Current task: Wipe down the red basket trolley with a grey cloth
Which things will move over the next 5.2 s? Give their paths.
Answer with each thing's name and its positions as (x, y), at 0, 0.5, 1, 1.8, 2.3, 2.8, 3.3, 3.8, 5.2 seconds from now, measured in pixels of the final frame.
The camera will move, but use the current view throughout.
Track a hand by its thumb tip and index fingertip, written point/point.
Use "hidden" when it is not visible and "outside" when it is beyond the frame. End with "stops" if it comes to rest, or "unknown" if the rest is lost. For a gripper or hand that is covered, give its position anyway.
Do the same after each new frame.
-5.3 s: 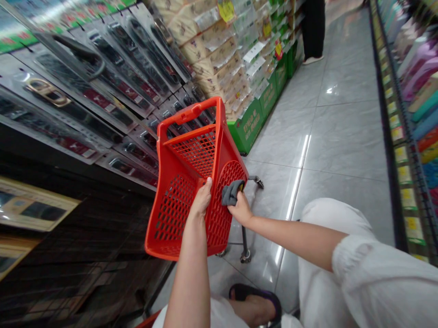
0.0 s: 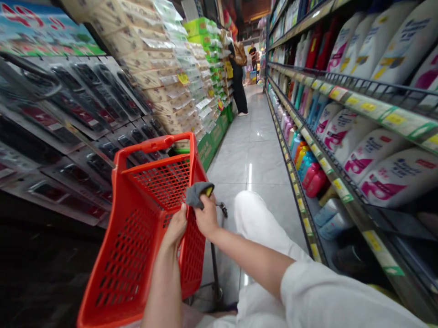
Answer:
red basket trolley: (152, 232) (159, 216) (155, 221) (158, 219) (159, 213) (159, 208) (158, 209) (162, 204) hidden
grey cloth with yellow patch: (199, 193) (185, 178) (191, 144) (183, 211) (178, 234) (193, 223) (195, 181) (185, 240) (192, 207)
left hand: (189, 201)/(198, 209) (187, 197)/(193, 200) (184, 203)/(195, 208) (174, 234)/(182, 242) unknown
right hand: (197, 207)/(191, 201) (193, 184)/(187, 182) (196, 151)/(193, 152) (193, 219)/(184, 214) (190, 241)/(179, 237) (195, 235)/(187, 231) (199, 192)/(192, 188) (187, 254)/(181, 255) (187, 218)/(186, 213)

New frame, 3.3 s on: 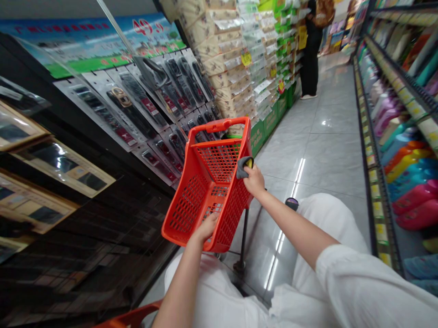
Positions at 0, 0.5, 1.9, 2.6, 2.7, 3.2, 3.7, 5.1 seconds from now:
red basket trolley: (211, 185) (214, 181) hidden (219, 174) (219, 174) (220, 171) (221, 171) (216, 174)
grey cloth with yellow patch: (244, 167) (229, 217) (238, 190) (245, 204) (240, 197) (235, 207) (238, 221) (246, 183)
right hand: (246, 179)/(240, 172) (229, 230)/(224, 229) (232, 199)/(232, 194) (237, 208)/(236, 205) (234, 206)/(233, 201) (233, 220)/(230, 208) (236, 234)/(228, 221) (238, 186)/(238, 184)

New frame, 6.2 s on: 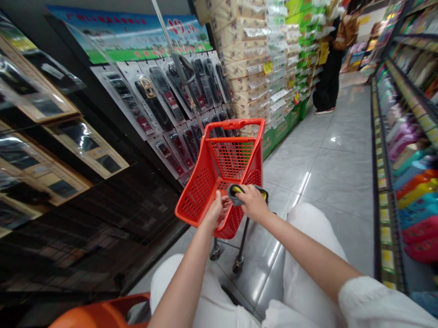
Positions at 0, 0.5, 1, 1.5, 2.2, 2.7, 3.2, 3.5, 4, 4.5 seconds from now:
red basket trolley: (224, 179) (224, 181) (228, 178) (231, 172) (233, 170) (234, 169) (234, 168) (234, 170) (250, 178) (247, 179)
grey cloth with yellow patch: (237, 193) (232, 199) (249, 185) (264, 178) (265, 187) (264, 214) (267, 218) (272, 196) (293, 175) (289, 171)
left hand: (217, 191)/(232, 198) (208, 211)/(204, 223) (235, 222)/(223, 224) (240, 215)/(228, 218) (242, 214)/(231, 217) (244, 211)/(233, 214) (247, 210)/(235, 215) (256, 209)/(244, 214) (274, 235)/(257, 229) (269, 232)/(254, 233)
right hand: (242, 202)/(234, 197) (237, 208)/(231, 206) (254, 193)/(245, 191) (262, 190)/(257, 182) (260, 195)/(256, 191) (258, 221)/(254, 216) (262, 221)/(259, 218) (268, 206)/(265, 195) (293, 186)/(285, 178) (286, 182)/(281, 173)

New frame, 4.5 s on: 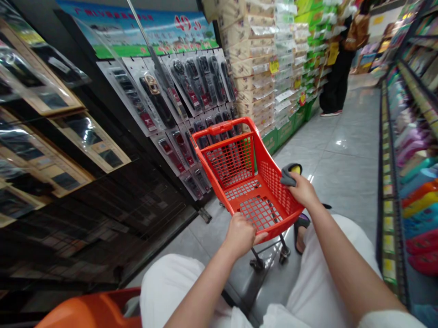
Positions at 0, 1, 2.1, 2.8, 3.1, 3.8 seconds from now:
red basket trolley: (248, 180) (230, 179) (236, 171) (230, 169) stops
grey cloth with yellow patch: (291, 174) (284, 180) (295, 182) (276, 198) (284, 180) (280, 171)
left hand: (268, 236)/(252, 236) (255, 223)/(243, 229) (261, 207)/(252, 218) (261, 200)/(252, 210) (252, 201)/(250, 205) (240, 198)/(237, 208)
right hand: (287, 186)/(282, 176) (278, 190)/(274, 184) (284, 185)/(286, 182) (267, 199)/(270, 193) (276, 184)/(278, 178) (277, 180)/(274, 175)

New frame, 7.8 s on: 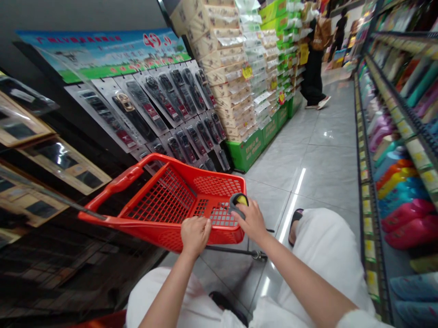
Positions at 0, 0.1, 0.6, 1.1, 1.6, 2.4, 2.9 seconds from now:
grey cloth with yellow patch: (238, 204) (236, 220) (254, 187) (253, 186) (258, 210) (257, 201) (258, 215)
right hand: (233, 213)/(233, 208) (231, 230)/(231, 222) (247, 190)/(245, 190) (247, 188)/(243, 188) (252, 205)/(247, 205) (250, 203)/(249, 203) (250, 214)/(250, 211)

